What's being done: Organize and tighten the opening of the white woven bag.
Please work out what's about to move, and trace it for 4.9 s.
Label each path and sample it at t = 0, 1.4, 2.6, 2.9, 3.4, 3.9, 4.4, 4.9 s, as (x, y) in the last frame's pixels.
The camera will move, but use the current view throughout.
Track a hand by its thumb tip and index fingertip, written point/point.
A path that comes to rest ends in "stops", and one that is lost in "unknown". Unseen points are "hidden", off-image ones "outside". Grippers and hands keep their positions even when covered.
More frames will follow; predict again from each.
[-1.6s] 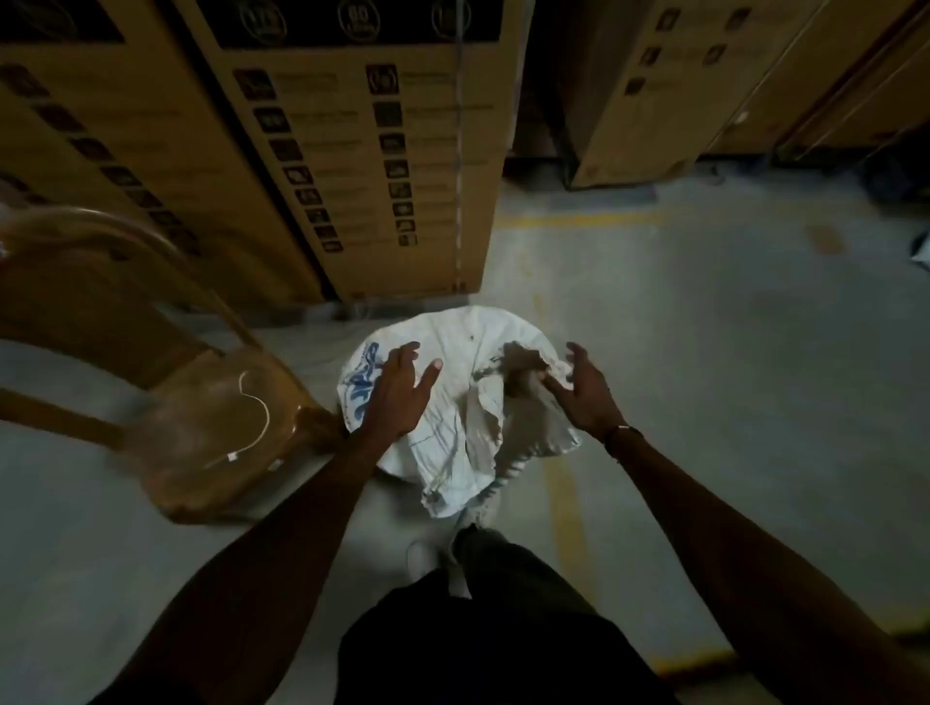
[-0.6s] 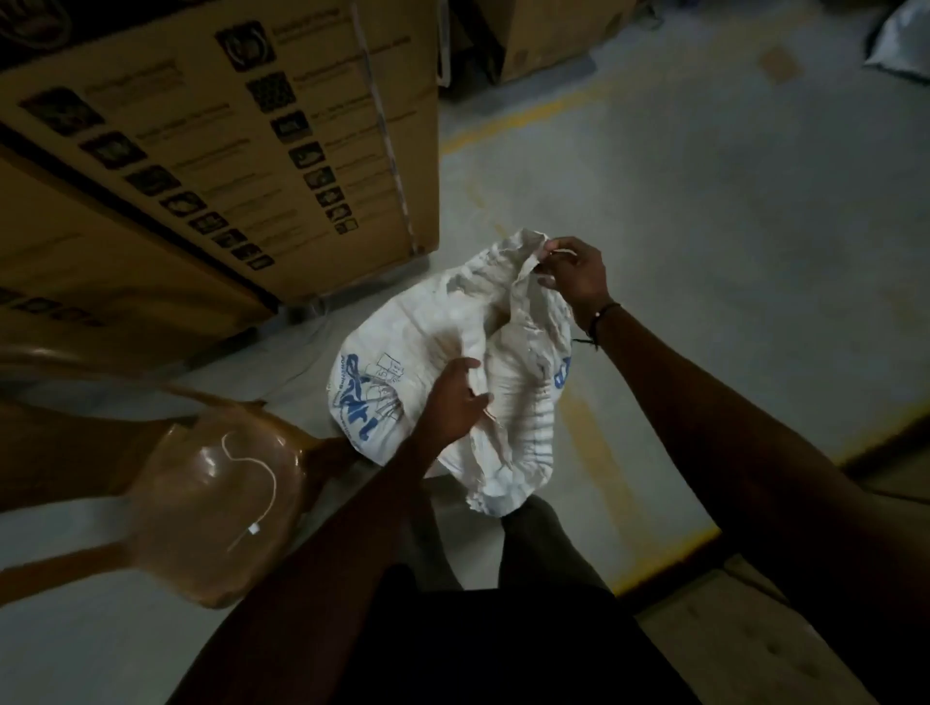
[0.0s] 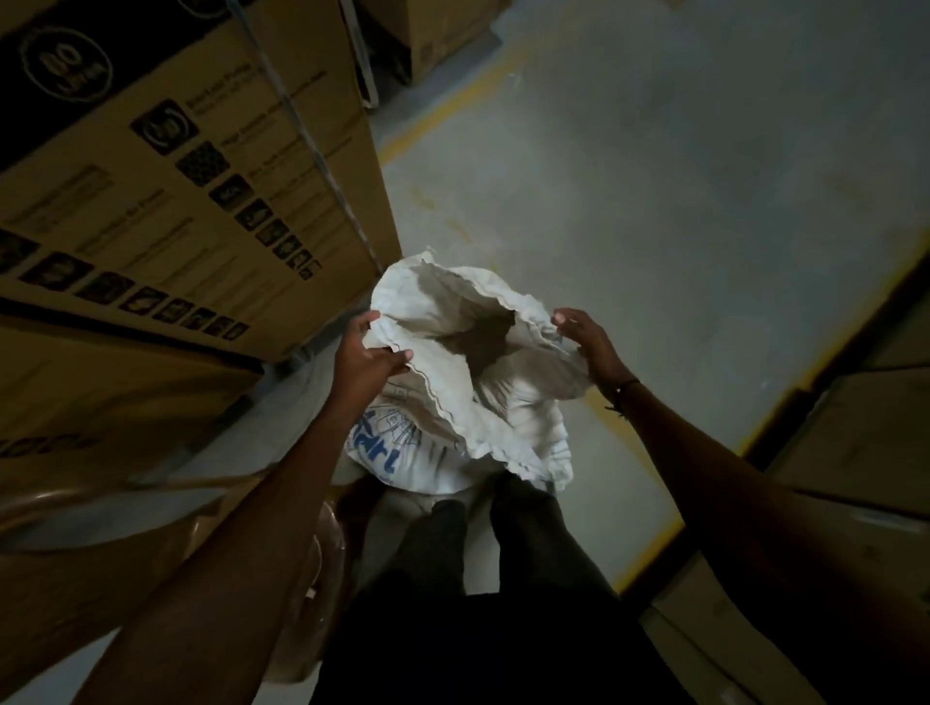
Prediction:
white woven bag with blue print: (465, 381) (480, 370) (489, 394) (503, 395) (511, 396) (492, 391) (474, 397) (462, 405)
left hand: (411, 363)/(384, 321) (361, 292)/(365, 247) (567, 353)/(525, 346) (517, 370)/(521, 365) (479, 312)/(488, 312) (508, 317)/(509, 310) (489, 321)/(468, 323) (500, 334)/(458, 343)
right hand: (555, 319)/(551, 319) (613, 332)/(615, 329) (560, 304)/(567, 314) (570, 293)/(579, 307) (545, 334)/(540, 313) (532, 326)/(539, 304) (490, 305)/(507, 285) (475, 312)/(499, 309)

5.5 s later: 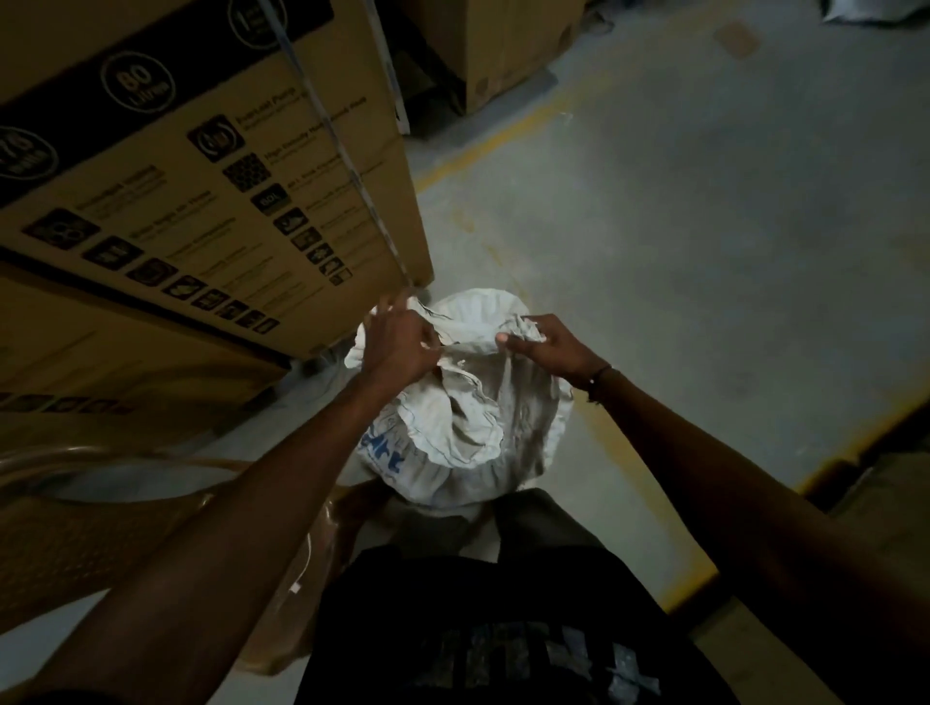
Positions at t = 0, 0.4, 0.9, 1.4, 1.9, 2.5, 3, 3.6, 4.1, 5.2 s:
white woven bag with blue print: (465, 403) (480, 396) (454, 403) (437, 408) (437, 403) (444, 400) (439, 396) (446, 387) (454, 387) (443, 397)
left hand: (438, 347)/(429, 346) (469, 331)/(472, 325) (459, 350)/(437, 351) (480, 379)/(454, 379) (411, 341)/(414, 336) (468, 313)/(463, 301) (404, 361)/(356, 308) (425, 372)/(363, 306) (409, 307)/(408, 314) (481, 363)/(462, 282)
right hand: (502, 340)/(521, 354) (506, 359)/(511, 324) (477, 325)/(503, 322) (477, 323)/(506, 328) (492, 356)/(497, 331) (462, 324)/(478, 320) (488, 320)/(506, 315) (497, 307)/(511, 304) (490, 301)/(499, 291) (483, 268)/(466, 272)

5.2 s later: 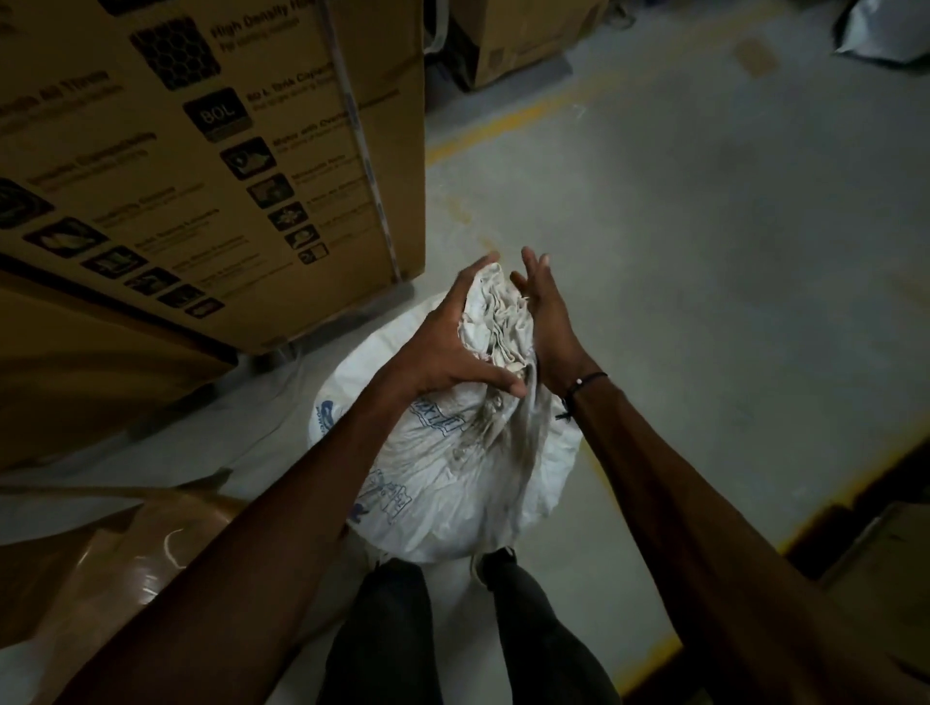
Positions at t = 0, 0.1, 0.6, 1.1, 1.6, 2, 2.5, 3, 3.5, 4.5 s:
white woven bag with blue print: (458, 433) (455, 432) (450, 436) (432, 449) (456, 460) (446, 459) (440, 461) (453, 460) (436, 442) (460, 451)
left hand: (522, 390)/(496, 270) (524, 366)/(499, 271) (532, 331)/(494, 284) (425, 384)/(420, 302) (487, 400)/(443, 371) (489, 391)/(454, 369) (439, 430)/(408, 412) (482, 374)/(449, 342) (462, 374)/(457, 335) (474, 429)/(457, 386)
right hand: (533, 252)/(498, 258) (522, 242)/(496, 254) (459, 400)/(521, 336) (440, 359)/(463, 323) (447, 374)/(444, 333) (418, 449)/(481, 377) (440, 408)/(451, 380) (443, 403)/(434, 385) (423, 381)/(457, 344) (468, 424)/(463, 403)

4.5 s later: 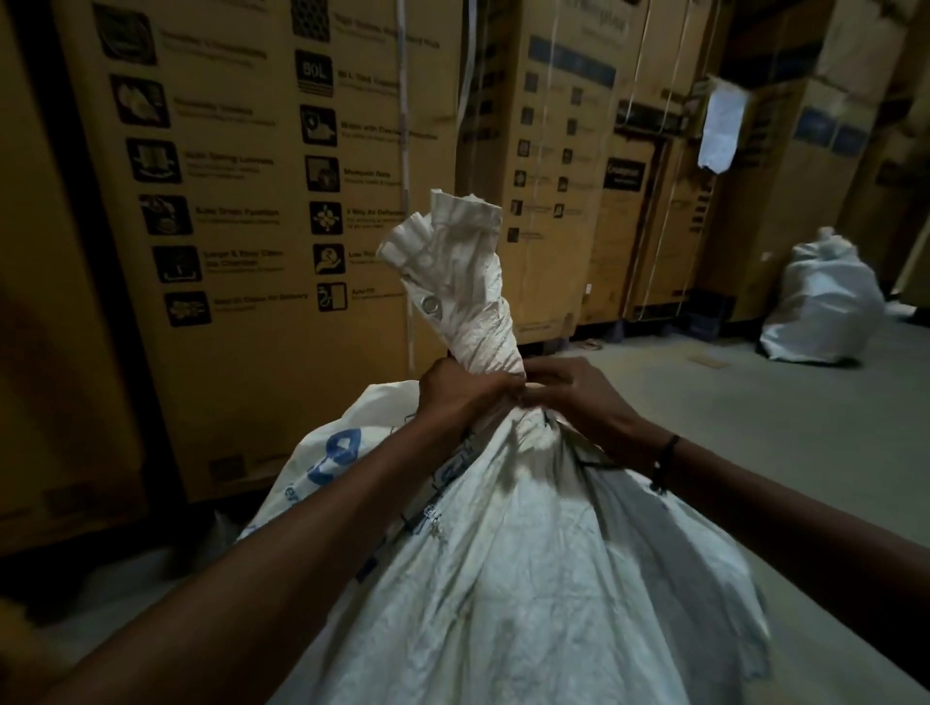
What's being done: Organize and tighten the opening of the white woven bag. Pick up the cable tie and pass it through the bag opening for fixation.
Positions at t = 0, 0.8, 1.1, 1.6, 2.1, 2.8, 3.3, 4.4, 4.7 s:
white woven bag with blue print: (509, 516) (476, 543) (487, 531) (481, 530) (490, 535) (483, 549) (496, 595) hidden hidden
left hand: (531, 383)/(495, 374) (487, 350)/(467, 351) (507, 343)/(468, 316) (474, 384)/(476, 348) (454, 477)/(441, 448) (525, 413)/(483, 404) (519, 418)/(481, 394) outside outside
right hand: (519, 396)/(505, 382) (476, 393)/(474, 381) (456, 396)/(486, 370) (464, 373)/(483, 366) (475, 377)/(472, 372) (472, 394)/(477, 377) (504, 409)/(510, 397) outside outside

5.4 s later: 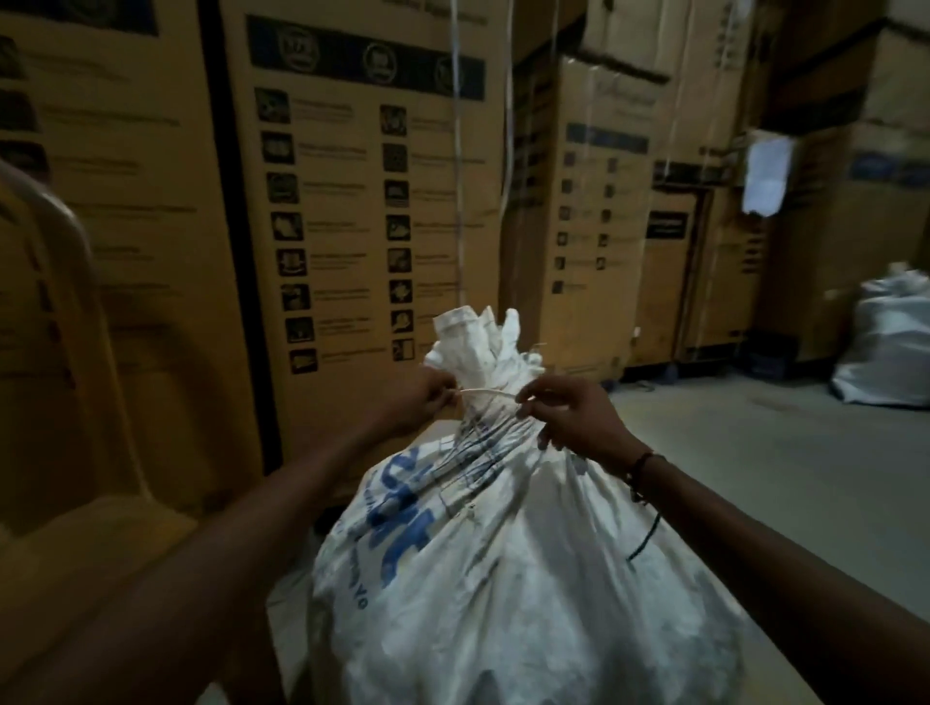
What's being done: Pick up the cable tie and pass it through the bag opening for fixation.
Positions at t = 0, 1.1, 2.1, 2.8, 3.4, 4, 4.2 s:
white woven bag with blue print: (516, 538) (520, 510) (516, 520) (508, 547) (508, 547) (526, 547) (529, 545)
white plastic cable tie: (487, 391) (598, 383) (566, 437) (547, 415) (518, 438) (547, 434) (551, 433)
left hand: (450, 394)/(450, 404) (532, 381)/(510, 372) (521, 391)/(484, 367) (447, 437)/(458, 439) (468, 461)/(481, 461) (534, 433)/(532, 434) (540, 432)/(536, 432)
right hand: (531, 409)/(526, 408) (613, 408)/(614, 395) (544, 402)/(536, 419) (541, 394)/(545, 417) (530, 430)/(529, 426) (561, 440)/(545, 423) (563, 444)/(548, 425)

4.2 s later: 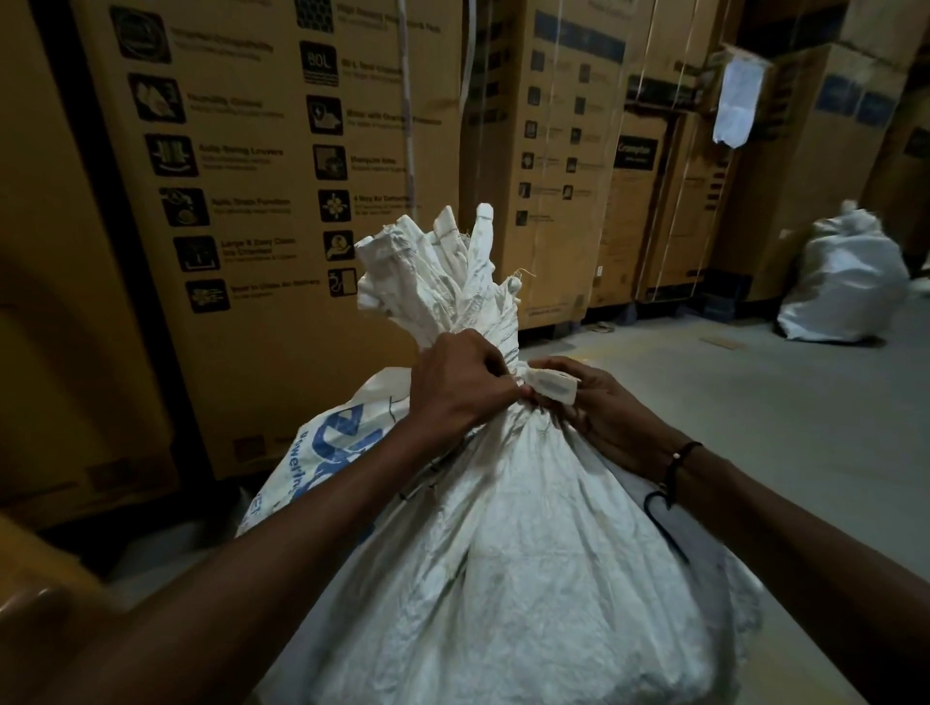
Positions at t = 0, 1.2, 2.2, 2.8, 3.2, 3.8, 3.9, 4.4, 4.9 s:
white plastic cable tie: (530, 379) (523, 375) (507, 390) (491, 379) (501, 384) (494, 377) (490, 378) (478, 379) (468, 376)
left hand: (521, 379)/(514, 378) (506, 387)/(513, 380) (499, 386)/(482, 388) (483, 371)/(458, 393) (491, 376)/(474, 393) (480, 368)/(457, 386) (476, 370)/(447, 387) stops
right hand: (546, 393)/(529, 370) (528, 390)/(532, 374) (534, 378)/(535, 391) (530, 378)/(529, 380) (519, 384)/(524, 364) (514, 376)/(525, 396) (515, 384)/(523, 402) (506, 396)/(515, 411) (488, 396)/(473, 395)

